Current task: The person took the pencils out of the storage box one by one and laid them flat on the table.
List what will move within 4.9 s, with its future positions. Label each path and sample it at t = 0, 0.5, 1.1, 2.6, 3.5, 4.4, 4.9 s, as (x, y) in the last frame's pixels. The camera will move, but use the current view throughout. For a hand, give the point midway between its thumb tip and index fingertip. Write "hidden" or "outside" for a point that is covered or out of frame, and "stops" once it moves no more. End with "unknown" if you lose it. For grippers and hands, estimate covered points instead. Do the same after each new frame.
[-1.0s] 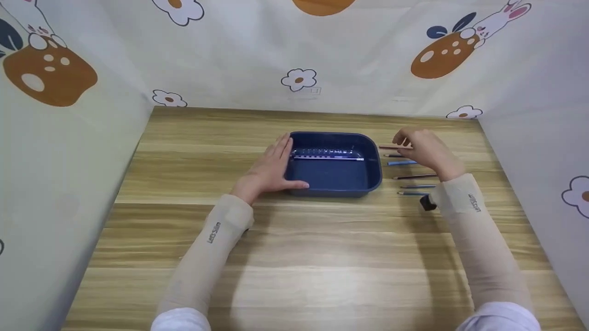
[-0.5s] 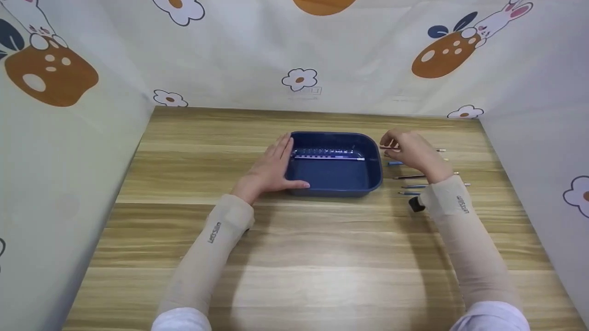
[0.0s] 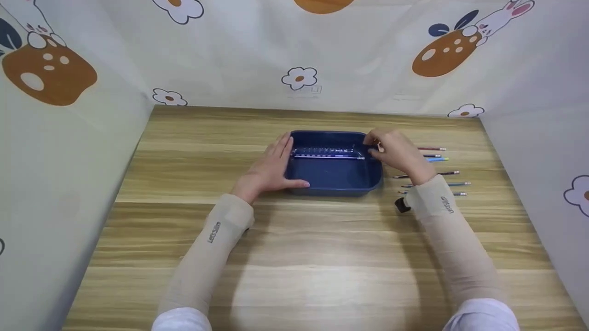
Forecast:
dark purple striped pencil: (329, 157) (329, 157) (325, 164) (434, 200) (439, 200) stops
right hand: (363, 150) (342, 159) (340, 166) (447, 205) (439, 189) (387, 159) (347, 158)

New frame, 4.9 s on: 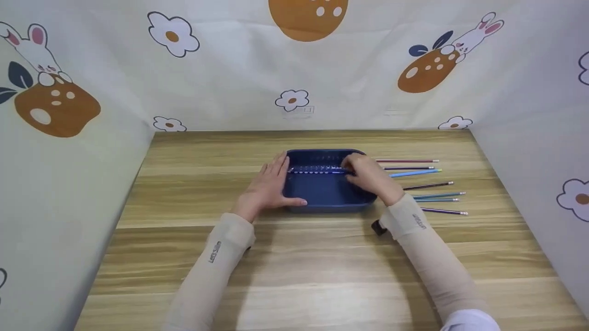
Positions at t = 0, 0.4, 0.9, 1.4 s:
blue pencil with white pattern: (320, 171) (320, 173) (323, 172) (376, 176)
right hand: (343, 173) (337, 176) (346, 176) (398, 185)

